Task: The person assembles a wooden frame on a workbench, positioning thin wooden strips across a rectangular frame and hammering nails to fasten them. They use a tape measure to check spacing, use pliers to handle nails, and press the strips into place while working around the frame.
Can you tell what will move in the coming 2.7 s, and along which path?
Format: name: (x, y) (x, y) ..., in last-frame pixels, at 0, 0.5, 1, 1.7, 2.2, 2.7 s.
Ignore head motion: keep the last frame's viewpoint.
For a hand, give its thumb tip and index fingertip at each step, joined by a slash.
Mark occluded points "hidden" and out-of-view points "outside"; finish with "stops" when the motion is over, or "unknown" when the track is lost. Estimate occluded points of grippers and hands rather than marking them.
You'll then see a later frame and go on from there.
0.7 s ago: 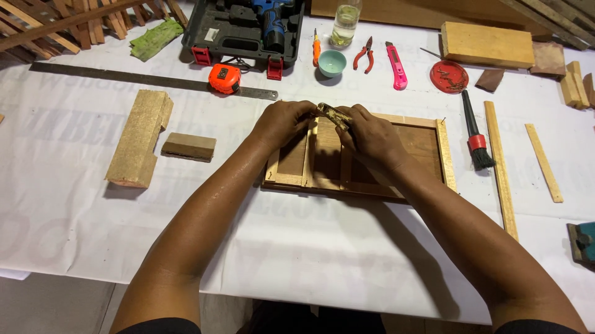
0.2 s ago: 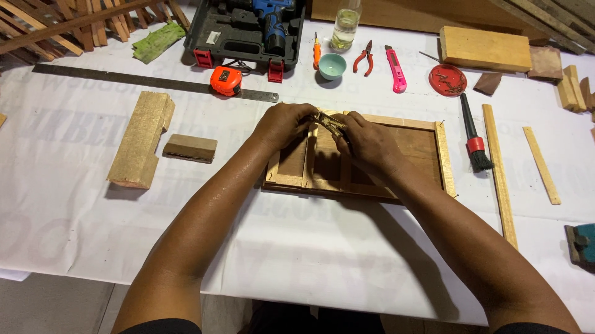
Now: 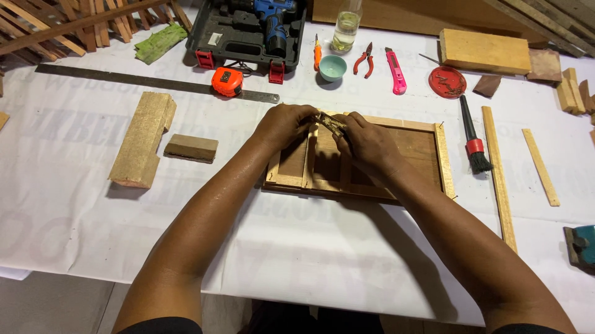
brass-colored metal pliers: (333, 123) (350, 112) (330, 140) (333, 138) (331, 144) (331, 145)
left hand: (317, 126)/(317, 114) (310, 112)/(312, 104) (304, 135)/(315, 126) (310, 139)/(314, 128) (309, 144)/(314, 135) (306, 144)/(314, 133)
right hand: (336, 139)/(337, 118) (352, 129)/(354, 120) (338, 154)/(333, 131) (338, 151)/(334, 130) (337, 159)/(331, 135) (337, 160)/(332, 136)

